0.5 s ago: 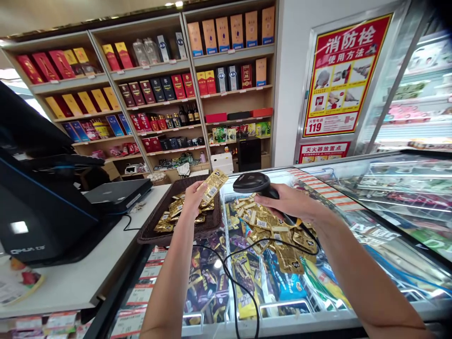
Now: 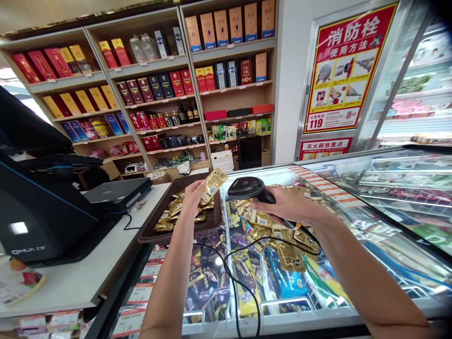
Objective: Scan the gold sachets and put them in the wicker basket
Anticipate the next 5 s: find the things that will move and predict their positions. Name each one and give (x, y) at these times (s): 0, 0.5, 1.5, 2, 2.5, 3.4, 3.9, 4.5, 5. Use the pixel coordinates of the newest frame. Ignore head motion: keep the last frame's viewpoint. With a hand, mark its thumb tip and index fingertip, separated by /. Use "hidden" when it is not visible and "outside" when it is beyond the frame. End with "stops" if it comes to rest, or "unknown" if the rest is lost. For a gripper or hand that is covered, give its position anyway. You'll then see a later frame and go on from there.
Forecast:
black barcode scanner: (252, 190) (250, 193) (299, 161) (321, 149) (312, 150) (260, 181) (259, 182) (260, 182) (281, 167)
gold sachet: hidden hidden hidden (269, 189) (255, 188) (210, 177) (211, 178) (195, 192) hidden
left hand: (209, 181)/(209, 183) (210, 181)/(210, 184) (200, 182)/(196, 178) (269, 186)/(262, 183) (248, 182)/(244, 183) (199, 181)/(203, 177) (201, 182)/(204, 179) (192, 192)/(194, 186) (211, 181)/(218, 179)
right hand: (248, 207)/(260, 210) (248, 211)/(255, 211) (290, 178)/(302, 184) (313, 161)/(318, 164) (304, 163)/(309, 165) (254, 197)/(267, 203) (255, 199)/(264, 203) (256, 198)/(267, 202) (275, 183)/(288, 189)

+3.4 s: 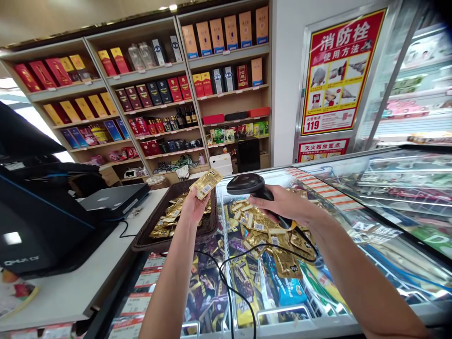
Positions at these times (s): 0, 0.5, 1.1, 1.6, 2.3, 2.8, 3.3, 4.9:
black barcode scanner: (252, 186) (252, 187) (253, 187) (274, 172) (312, 155) (288, 162) (271, 172) (272, 173)
gold sachet: (206, 183) (207, 184) (191, 198) hidden hidden hidden hidden hidden
gold sachet: hidden hidden hidden hidden (285, 196) (261, 193) (208, 182) (200, 193)
left hand: (195, 187)/(199, 183) (196, 187)/(200, 184) (188, 197)/(190, 192) (206, 187)/(214, 184) (295, 208)/(288, 199) (258, 187)/(258, 189) (197, 185)/(198, 180) (188, 190)/(192, 188)
right hand: (247, 203)/(261, 209) (247, 206)/(257, 209) (249, 205)/(260, 207) (268, 188)/(281, 194) (305, 164)/(312, 166) (282, 173)/(289, 175) (263, 179)/(273, 190) (264, 185)/(279, 195)

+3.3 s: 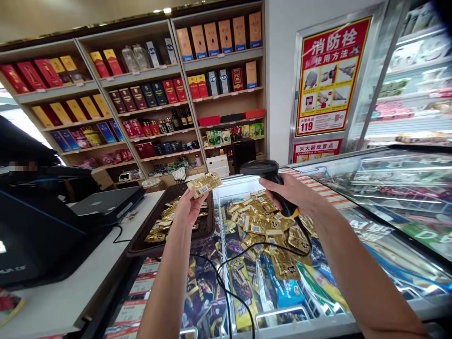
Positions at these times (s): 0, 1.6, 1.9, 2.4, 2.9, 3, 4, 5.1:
black barcode scanner: (267, 173) (268, 174) (297, 168) (319, 168) (319, 166) (319, 165) (304, 167) (249, 187)
gold sachet: (204, 184) (196, 195) hidden hidden hidden hidden hidden hidden
gold sachet: hidden hidden hidden hidden (288, 190) (287, 190) (263, 184) (212, 188)
left hand: (193, 188)/(195, 182) (184, 192)/(188, 191) (232, 188)/(234, 187) (288, 186)/(283, 188) (292, 194)/(284, 188) (292, 194)/(284, 188) (256, 179)/(251, 181) (203, 190)/(201, 193)
right hand: (259, 181)/(270, 191) (261, 186)/(275, 196) (290, 180)/(304, 187) (310, 177)/(319, 185) (310, 175)/(318, 182) (310, 175)/(317, 182) (295, 179)/(308, 184) (245, 202)/(259, 208)

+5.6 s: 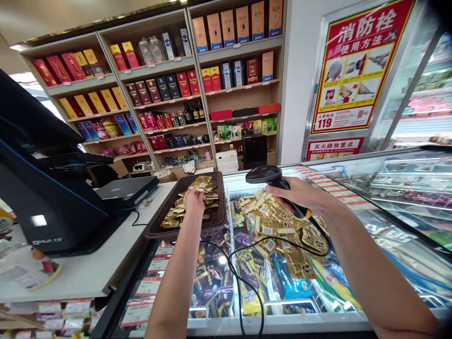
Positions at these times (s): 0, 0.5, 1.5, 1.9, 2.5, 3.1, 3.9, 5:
black barcode scanner: (270, 179) (290, 174) (322, 159) (292, 170) (274, 171) (270, 176) (284, 172) (332, 153)
gold sachet: hidden hidden (280, 187) (242, 183) (221, 178) (222, 177) (201, 189) hidden
left hand: (196, 187)/(193, 187) (199, 184)/(195, 182) (277, 182)/(273, 184) (237, 184)/(232, 187) (216, 181)/(212, 185) (216, 181)/(212, 183) (186, 188)/(185, 185) (305, 180)/(302, 181)
right hand: (263, 190)/(279, 198) (286, 186)/(297, 188) (312, 172)/(322, 177) (287, 183)/(298, 184) (267, 185)/(280, 192) (265, 192)/(279, 198) (278, 186)/(292, 191) (321, 165)/(330, 171)

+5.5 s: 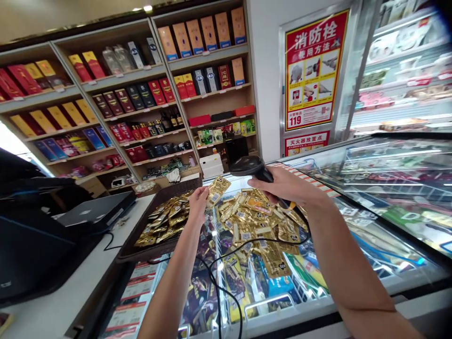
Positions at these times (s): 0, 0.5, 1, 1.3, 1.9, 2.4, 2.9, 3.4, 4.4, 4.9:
black barcode scanner: (253, 169) (230, 189) (230, 191) (235, 187) (258, 171) (270, 164) (268, 163) (236, 197) (231, 205) (231, 199)
gold sachet: (218, 189) (203, 189) (202, 190) (175, 194) hidden hidden hidden hidden hidden hidden
gold sachet: hidden hidden hidden hidden hidden (261, 206) (215, 193) (200, 201) (197, 204) (173, 208)
left hand: (210, 187)/(209, 188) (196, 187)/(197, 188) (193, 188)/(192, 188) (165, 197)/(162, 196) (178, 192)/(174, 191) (265, 213)/(265, 203) (217, 189)/(214, 189) (197, 189)/(200, 192) (197, 191)/(200, 196) (169, 199)/(169, 199)
right hand: (247, 185)/(261, 188) (226, 209)/(238, 206) (227, 212)/(238, 208) (232, 204)/(247, 205) (255, 186)/(269, 189) (267, 179)/(279, 181) (263, 178)/(273, 179) (240, 221)/(244, 211) (234, 229)/(236, 217) (233, 221)/(243, 216)

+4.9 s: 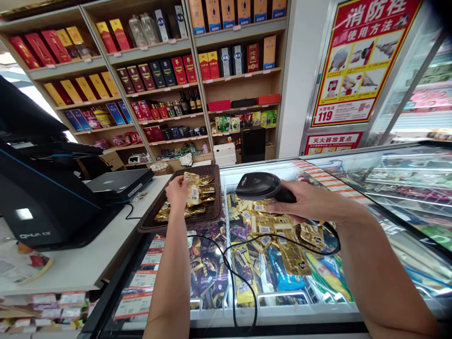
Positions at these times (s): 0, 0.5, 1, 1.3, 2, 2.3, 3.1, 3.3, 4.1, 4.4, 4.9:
black barcode scanner: (263, 187) (281, 176) (291, 160) (281, 160) (258, 185) (259, 185) (264, 183) (263, 181) (300, 161) (311, 153) (298, 160)
gold sachet: hidden hidden (259, 198) (238, 178) (218, 177) (219, 177) (196, 186) hidden hidden hidden hidden
left hand: (189, 179)/(188, 179) (212, 178)/(209, 174) (262, 204)/(258, 194) (235, 177)/(231, 179) (216, 170)/(214, 174) (217, 171)/(215, 173) (189, 185)/(188, 183) (178, 189)/(173, 184) (244, 187)/(240, 185) (264, 199)/(262, 197) (282, 234)/(285, 216)
right hand: (266, 210)/(273, 206) (279, 192)/(289, 190) (288, 179)/(294, 176) (277, 177)/(281, 177) (259, 210)/(266, 203) (259, 208)/(268, 203) (263, 207)/(269, 201) (261, 203)/(269, 199) (294, 177)/(305, 178) (305, 171)/(312, 172) (294, 178)/(300, 176)

